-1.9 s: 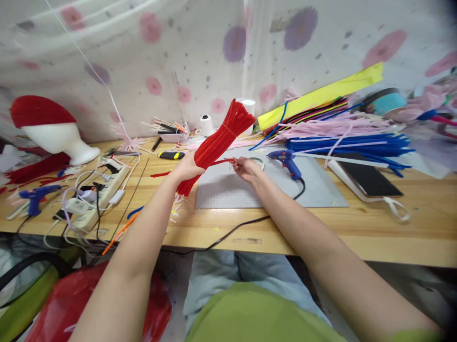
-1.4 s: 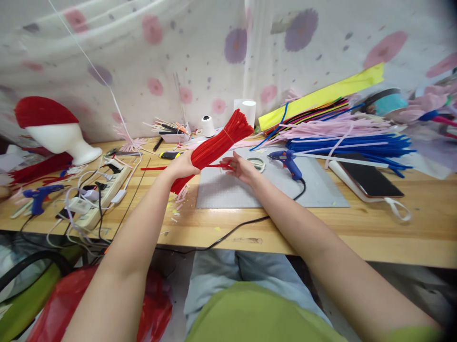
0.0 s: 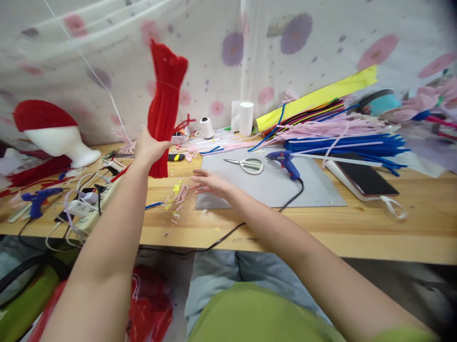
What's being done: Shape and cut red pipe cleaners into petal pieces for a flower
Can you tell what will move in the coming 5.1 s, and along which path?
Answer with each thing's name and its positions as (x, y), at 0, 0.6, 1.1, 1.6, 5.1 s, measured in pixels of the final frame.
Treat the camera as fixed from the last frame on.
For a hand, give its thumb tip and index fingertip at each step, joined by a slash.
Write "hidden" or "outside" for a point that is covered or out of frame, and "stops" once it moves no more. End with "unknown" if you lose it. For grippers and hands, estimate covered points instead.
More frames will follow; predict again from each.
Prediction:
large bundle of red pipe cleaners: (164, 106) (205, 162) (215, 162) (213, 161) hidden
left hand: (170, 153)/(159, 130) (193, 179)/(192, 162) (207, 182)/(205, 161) (200, 179)/(200, 161) (213, 162)/(216, 160)
right hand: (192, 178)/(193, 174) (229, 159)/(230, 160) (235, 155)/(236, 155) (235, 155)/(236, 150) unknown

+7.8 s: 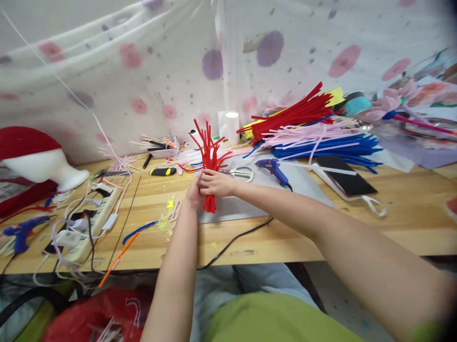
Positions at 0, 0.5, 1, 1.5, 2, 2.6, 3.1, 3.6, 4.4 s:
small bunch of red pipe cleaners: (209, 166) (198, 176) (181, 176) (171, 175) (219, 175) (227, 170) (224, 170) (179, 161) (192, 172)
single red pipe cleaner: hidden hidden hidden hidden hidden hidden hidden (210, 161) (214, 185)
left hand: (202, 172)/(208, 173) (204, 174)/(207, 178) (186, 174)/(189, 178) (183, 176)/(187, 179) (229, 188)/(226, 184) (175, 181)/(173, 171) (231, 187)/(224, 176) (185, 173)/(180, 163) (192, 176)/(199, 177)
right hand: (204, 190)/(204, 192) (214, 193)/(203, 190) (203, 179)/(197, 173) (212, 168)/(211, 169) (212, 178)/(214, 179) (221, 174)/(224, 178) (216, 172)/(218, 174) (229, 161)/(229, 168) (224, 183)/(221, 182)

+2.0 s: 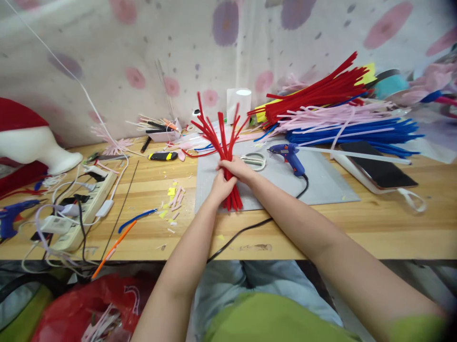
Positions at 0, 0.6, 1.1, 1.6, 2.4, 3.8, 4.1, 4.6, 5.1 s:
small bunch of red pipe cleaners: (227, 160) (236, 154) (233, 155) (181, 142) (196, 155) stops
single red pipe cleaner: hidden hidden hidden (217, 144) (220, 171) (228, 174) (231, 171) stops
left hand: (237, 175)/(235, 171) (175, 166)/(174, 155) (241, 175)/(232, 163) (187, 158)/(182, 145) (196, 160)/(204, 161) (219, 167)/(221, 170) (226, 171)/(229, 175) (231, 176)/(233, 178) (227, 175)/(228, 182)
right hand: (218, 164)/(220, 165) (229, 159)/(232, 165) (223, 156)/(225, 160) (239, 145)/(238, 153) (231, 169)/(228, 169) (235, 166)/(235, 165) (236, 164)/(240, 163) (238, 158)/(241, 156) (238, 158)/(239, 156)

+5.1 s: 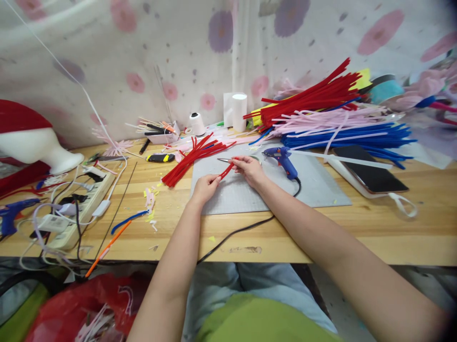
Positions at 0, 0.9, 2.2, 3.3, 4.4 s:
left hand: (221, 177)/(223, 184) (220, 176)/(213, 168) (213, 170)/(212, 165) (210, 167)/(210, 166) unknown
right hand: (232, 161)/(233, 159) (242, 153)/(246, 153) (241, 154)/(244, 154) (240, 154)/(243, 153) (239, 160)/(240, 161)

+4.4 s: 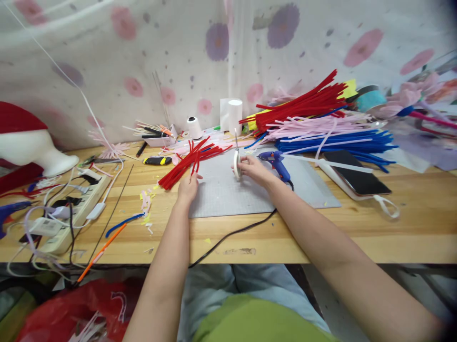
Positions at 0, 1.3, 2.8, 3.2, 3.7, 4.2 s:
single red pipe cleaner: hidden (214, 168) (211, 168) (210, 171) (217, 179) (217, 180)
white-handled scissors: (237, 160) (231, 170) (237, 170) (249, 157) (241, 158) (240, 159)
right hand: (234, 164)/(236, 164) (238, 154)/(222, 176) (233, 162)/(229, 178) (249, 149)/(240, 163) (236, 165)/(241, 164) (236, 165)/(240, 164)

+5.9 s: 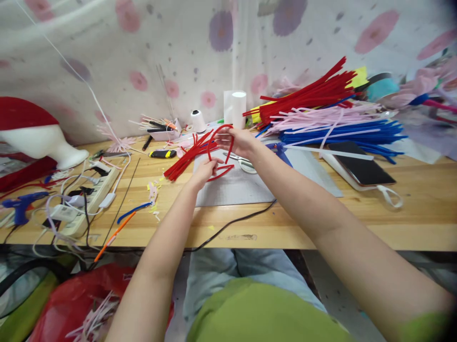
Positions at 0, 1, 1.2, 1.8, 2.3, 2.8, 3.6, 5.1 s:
single red pipe cleaner: (220, 133) (219, 149) (220, 147) (220, 146) (224, 172) (210, 166) (209, 168) (208, 171)
right hand: (225, 130)/(220, 132) (212, 163)/(210, 157) (211, 151)/(213, 154) (213, 148)/(215, 150) (239, 134)/(238, 149) (218, 152)/(223, 157) (218, 155)/(220, 158) (219, 169)/(222, 167)

